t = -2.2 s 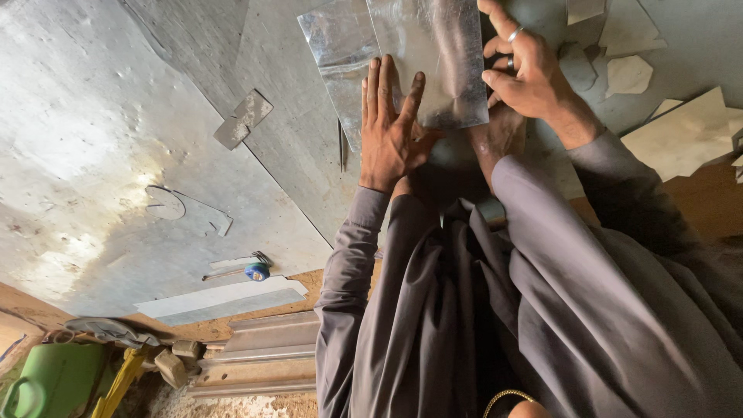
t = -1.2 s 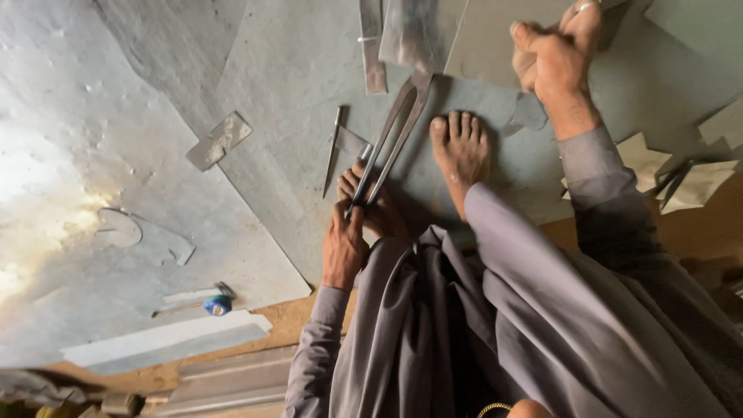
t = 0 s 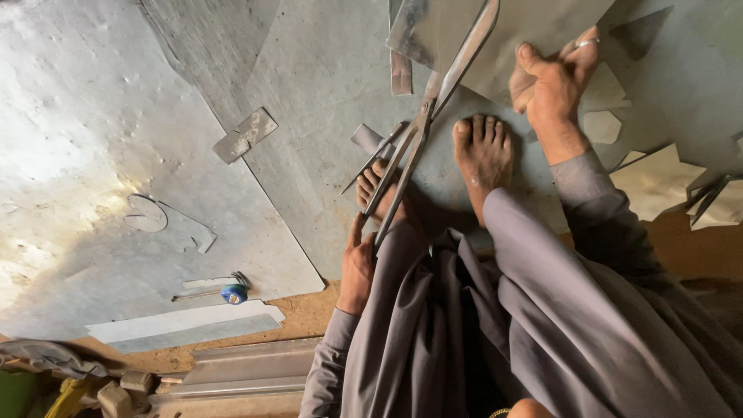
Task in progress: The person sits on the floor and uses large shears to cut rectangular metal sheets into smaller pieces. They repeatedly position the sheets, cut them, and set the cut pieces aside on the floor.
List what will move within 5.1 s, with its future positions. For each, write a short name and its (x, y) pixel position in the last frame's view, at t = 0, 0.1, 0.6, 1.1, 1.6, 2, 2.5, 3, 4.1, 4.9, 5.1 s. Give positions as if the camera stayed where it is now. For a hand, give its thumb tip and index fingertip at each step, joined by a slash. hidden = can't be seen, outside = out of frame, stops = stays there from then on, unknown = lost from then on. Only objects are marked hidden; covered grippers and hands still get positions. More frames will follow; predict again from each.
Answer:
large metal shears: (426, 113) (428, 112) (430, 110) (431, 110) (428, 105) (426, 101) (440, 111) (433, 110) (425, 122) (379, 135) (321, 125)
rectangular metal sheet: (522, 41) (521, 42) (524, 40) (523, 38) (523, 32) (530, 34) (544, 30) (541, 33) (532, 34) (524, 39) (520, 53)
bent shiny metal offcut: (424, 29) (423, 31) (424, 35) (426, 31) (425, 25) (438, 31) (437, 36) (440, 35) (436, 31) (394, 29) (310, 37)
left hand: (376, 245)/(379, 235) (378, 246)/(381, 236) (381, 251)/(386, 236) (387, 232)/(364, 216) (375, 217)/(357, 220) (356, 212)/(343, 214) (398, 223)/(378, 210) (392, 210)/(366, 193) (394, 199)/(371, 184) (376, 197)/(358, 196) (337, 190)/(322, 213)
right hand: (525, 53)/(564, 31) (526, 52)/(564, 36) (526, 54)/(566, 39) (524, 56)/(563, 40) (517, 51)/(554, 32) (530, 57)/(568, 30) (519, 73)/(563, 48) (514, 77)/(551, 59) (505, 82)/(543, 68) (505, 89)/(546, 81) (506, 90)/(543, 75)

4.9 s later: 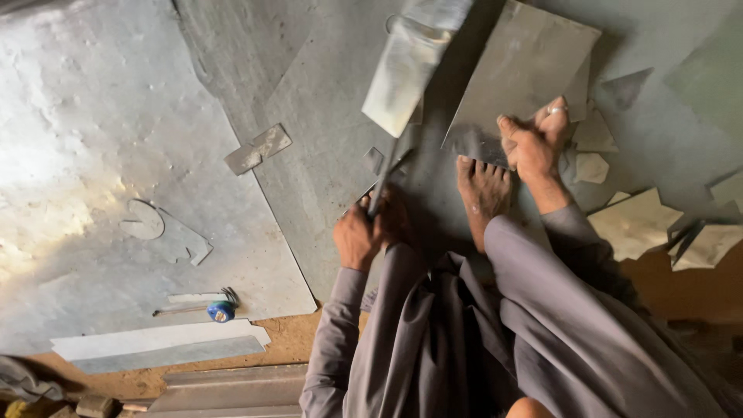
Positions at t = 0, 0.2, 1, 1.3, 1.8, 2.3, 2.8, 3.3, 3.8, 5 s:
large metal shears: (391, 151) (339, 138) (322, 68) stops
rectangular metal sheet: (520, 79) (518, 90) (479, 97) (477, 100) (480, 92) (453, 92) (388, 27) (436, 149) (440, 143) (428, 128)
bent shiny metal offcut: (412, 60) (338, 61) (288, 49) stops
thin pointed metal scribe: (392, 170) (392, 170) (395, 150) (343, 160) (324, 174) stops
small notched metal template: (258, 149) (258, 149) (258, 149) (258, 149) (258, 149) (258, 149) (258, 149) (258, 149) (268, 131) (485, 125)
left hand: (380, 212)/(363, 211) (344, 202)/(328, 224) (387, 173)/(380, 163) (344, 171)/(339, 165) (444, 112)/(409, 98) (414, 107)/(396, 111) (347, 59)/(345, 82) (373, 162)/(368, 164) (267, 149)/(249, 135) (478, 174)/(480, 125)
right hand: (503, 120)/(538, 116) (504, 120)/(537, 109) (485, 128)/(550, 77) (488, 123)/(545, 89) (517, 116)/(547, 98) (503, 108)/(531, 84) (536, 132)/(549, 121) (494, 154)/(496, 137) (495, 154)/(499, 133) (492, 152)/(495, 112)

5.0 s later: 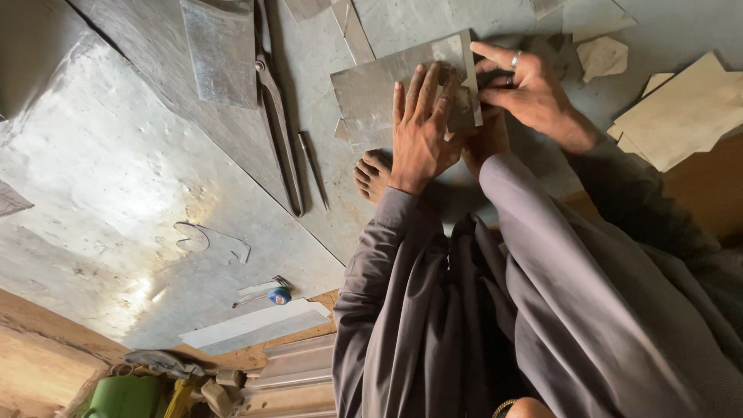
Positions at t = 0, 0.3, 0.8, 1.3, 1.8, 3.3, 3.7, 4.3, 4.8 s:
rectangular metal sheet: (403, 91) (402, 91) (403, 89) (402, 89) (404, 89) (410, 101) (412, 98) (413, 98) (420, 33)
small notched metal template: (455, 72) (460, 77) (466, 83) (463, 81) (462, 83) (455, 97) (458, 94) (455, 93) (468, 33)
left hand: (470, 128)/(453, 72) (476, 129)/(461, 72) (480, 129)/(462, 69) (477, 125)/(459, 71) (479, 122)/(464, 70) (387, 170)/(378, 158) (387, 175)/(376, 159) (352, 208)/(335, 184) (295, 214)/(286, 200)
right hand: (483, 95)/(474, 46) (483, 98)/(471, 49) (489, 94)/(471, 48) (474, 102)/(470, 47) (471, 103)/(474, 53) (480, 108)/(477, 51) (481, 107)/(478, 51) (484, 106)/(480, 49) (497, 54)/outside

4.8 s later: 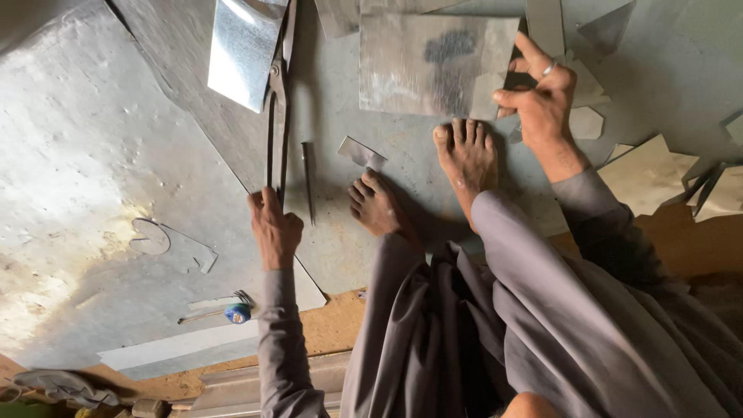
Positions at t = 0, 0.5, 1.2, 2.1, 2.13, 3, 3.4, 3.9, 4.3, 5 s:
large metal shears: (277, 72) (373, 168) (411, 129) (423, 123) (423, 123) (428, 117) (426, 122) (433, 118) (430, 113) (415, 111)
rectangular metal sheet: (435, 65) (440, 21) (386, 53) (389, 50) (387, 50) (388, 50) (374, 64) (371, 61) (357, 40) (357, 40)
small notched metal template: (493, 70) (501, 38) (460, 64) (474, 34) (473, 32) (484, 53) (472, 64) (473, 66) (479, 75) (384, 156)
left hand: (284, 215)/(279, 199) (366, 276)/(364, 271) (381, 251)/(385, 236) (387, 233)/(372, 230) (388, 231)/(371, 231) (384, 226)/(368, 230) (393, 222)/(374, 224) (394, 213)/(377, 221) (399, 216)/(372, 223) (391, 155)/(391, 163)
right hand: (503, 95)/(516, 36) (503, 55)/outside (467, 78)/(485, 18) (473, 80)/(494, 13) (473, 79)/(494, 13) (479, 91)/(505, 28) (462, 104)/(487, 46) (464, 101)/(491, 42) (480, 113)/(509, 52) (532, 82)/(545, 50)

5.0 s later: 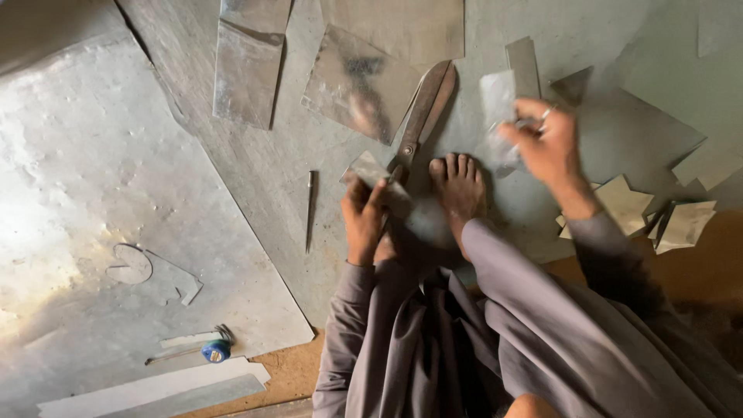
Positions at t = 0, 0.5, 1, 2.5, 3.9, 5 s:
large metal shears: (409, 147) (409, 147) (409, 147) (409, 147) (409, 147) (394, 163)
rectangular metal sheet: (362, 85) (362, 85) (363, 76) (399, 147) (399, 147) (420, 111)
small notched metal template: (376, 182) (365, 186) (363, 169) (429, 153) (430, 149) (453, 119)
small shiny metal strip: (499, 120) (533, 80) stops
left hand: (383, 182)/(381, 189) (367, 185)/(362, 198) (368, 172)/(360, 181) (438, 191)/(433, 147) (427, 197)/(423, 157) (364, 250)/(358, 223)
right hand: (501, 131)/(510, 108) (390, 121)/(429, 57) (387, 134)/(419, 68) (444, 166)/(441, 123) (440, 169)/(441, 122) (459, 140)/(470, 90)

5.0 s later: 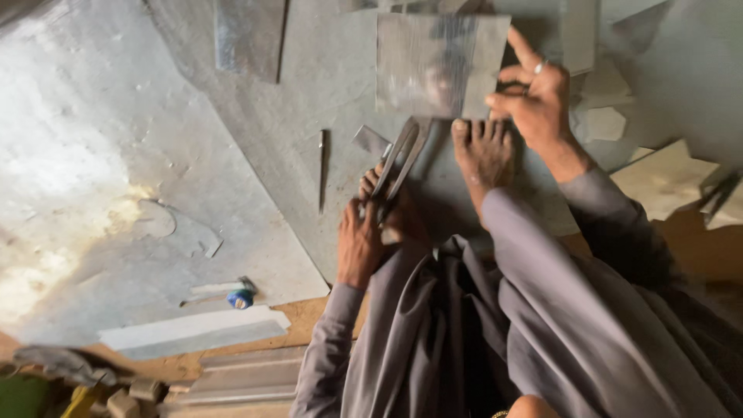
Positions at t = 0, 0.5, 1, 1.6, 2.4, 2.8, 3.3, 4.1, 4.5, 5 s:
large metal shears: (413, 128) (418, 129) (424, 114) (425, 116) (431, 112) (438, 102) (434, 107) (434, 106) (441, 95) (431, 95)
rectangular metal sheet: (439, 66) outside (413, 30) (409, 34) (423, 24) (428, 16) (423, 27) (415, 19) stops
small notched metal template: (484, 70) (502, 7) (480, 49) (480, 52) (494, 19) (493, 14) (483, 51) (475, 64) (474, 102) (385, 61)
left hand: (383, 221)/(376, 194) (383, 242)/(380, 220) (393, 234)/(389, 220) (388, 234)/(391, 225) (386, 222)/(371, 222) (389, 215)/(370, 218) (392, 215)/(374, 217) (394, 204)/(377, 209) (407, 187)/(379, 197) (394, 66)/(388, 62)
right hand: (491, 96)/(507, 31) (516, 16)/outside (482, 69)/(513, 2) (480, 73)/(514, 6) (482, 72)/outside (482, 69)/outside (476, 87)/(509, 21) (468, 95)/(491, 43) (478, 137)/(497, 93) (565, 51)/(590, 13)

